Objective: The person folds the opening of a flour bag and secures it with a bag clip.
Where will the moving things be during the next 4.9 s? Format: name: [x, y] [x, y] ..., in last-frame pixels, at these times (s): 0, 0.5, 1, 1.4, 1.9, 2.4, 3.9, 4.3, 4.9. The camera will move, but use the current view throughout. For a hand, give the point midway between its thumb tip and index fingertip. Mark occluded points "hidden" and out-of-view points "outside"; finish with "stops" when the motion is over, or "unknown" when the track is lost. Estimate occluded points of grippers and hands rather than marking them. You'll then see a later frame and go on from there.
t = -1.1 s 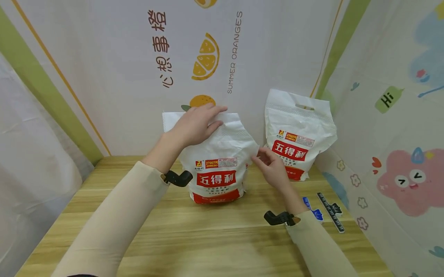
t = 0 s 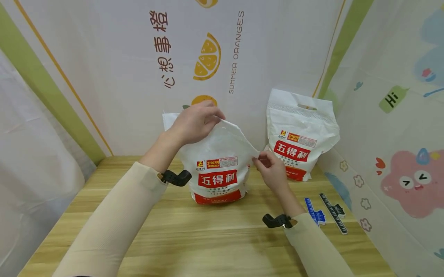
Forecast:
left hand: [217, 120] [222, 134] [219, 143] [219, 140] [218, 139] [221, 139] [217, 143] [216, 146] [218, 141]
right hand: [251, 158] [253, 158] [242, 160] [241, 159] [242, 160] [244, 157] [240, 159] [242, 160] [244, 161]

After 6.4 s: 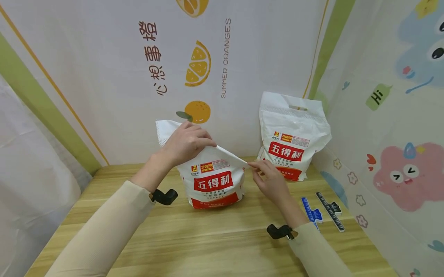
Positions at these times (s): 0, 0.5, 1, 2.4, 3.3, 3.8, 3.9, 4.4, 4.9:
blue and white bag clip: [312, 215] [312, 215] [312, 215] [297, 208] [285, 165] [277, 152] [273, 149] [264, 145] [246, 150]
right hand: [248, 169] [268, 181] [302, 198] [296, 204] [287, 166] [278, 154] [275, 153] [271, 147] [253, 151]

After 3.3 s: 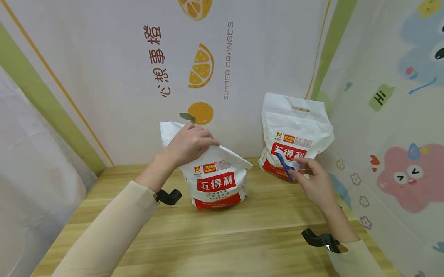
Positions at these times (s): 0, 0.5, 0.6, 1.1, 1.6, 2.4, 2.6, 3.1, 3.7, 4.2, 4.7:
blue and white bag clip: [287, 165] [279, 153] [276, 150] [266, 146] [249, 151] [233, 154] [230, 153] [225, 150] [225, 150] [231, 153] [232, 152]
right hand: [289, 167] [280, 155] [278, 153] [274, 148] [255, 152] [238, 157] [235, 156] [230, 152] [230, 151] [245, 156] [246, 165]

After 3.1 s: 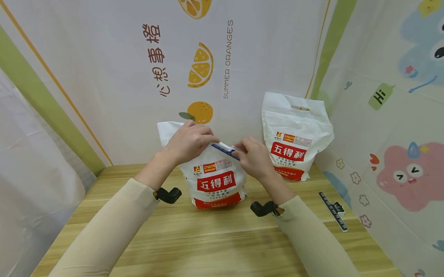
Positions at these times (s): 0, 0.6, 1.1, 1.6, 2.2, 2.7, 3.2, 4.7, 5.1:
left hand: [212, 142] [213, 140] [213, 139] [215, 137] [215, 135] [209, 128] [205, 124] [171, 154] [170, 153]
right hand: [231, 151] [230, 150] [245, 156] [246, 164] stops

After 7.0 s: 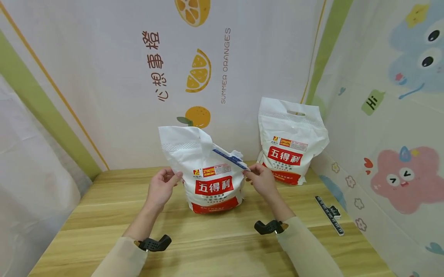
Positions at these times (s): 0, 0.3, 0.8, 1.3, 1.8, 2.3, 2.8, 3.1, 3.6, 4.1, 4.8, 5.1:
white flour bag with red label: [209, 169] [208, 169] [209, 168] [208, 168] [208, 168] [208, 168] [208, 168] [207, 168] [201, 167] [195, 166] [183, 165] [178, 163]
blue and white bag clip: [231, 158] [231, 158] [231, 157] [230, 156] [230, 156] [230, 156] [230, 156] [230, 156] [223, 154] [216, 153] [204, 151] [199, 150]
left hand: [176, 172] [175, 173] [169, 165] [184, 176] [199, 179] [200, 179] [200, 179] [199, 179] [193, 178] [187, 177] [176, 176] [172, 176]
right hand: [241, 171] [242, 172] [245, 168] [235, 173] [226, 179] [226, 180] [226, 180] [226, 180] [220, 179] [214, 178] [202, 176] [197, 175]

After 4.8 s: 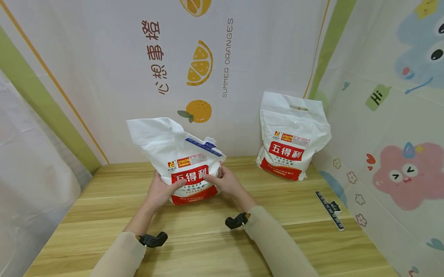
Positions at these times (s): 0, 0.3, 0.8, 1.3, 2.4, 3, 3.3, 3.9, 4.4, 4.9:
white flour bag with red label: [183, 160] [178, 158] [171, 157] [163, 154] [147, 149] [143, 147] stops
blue and white bag clip: [205, 146] [200, 145] [193, 143] [184, 140] [167, 135] [163, 132] stops
left hand: [177, 171] [172, 171] [163, 168] [155, 165] [139, 162] [135, 159] [135, 160] [133, 163] [140, 172] [184, 183]
right hand: [203, 171] [198, 170] [191, 167] [185, 162] [173, 158] [170, 156] [170, 156] [180, 164] [198, 168] [220, 175]

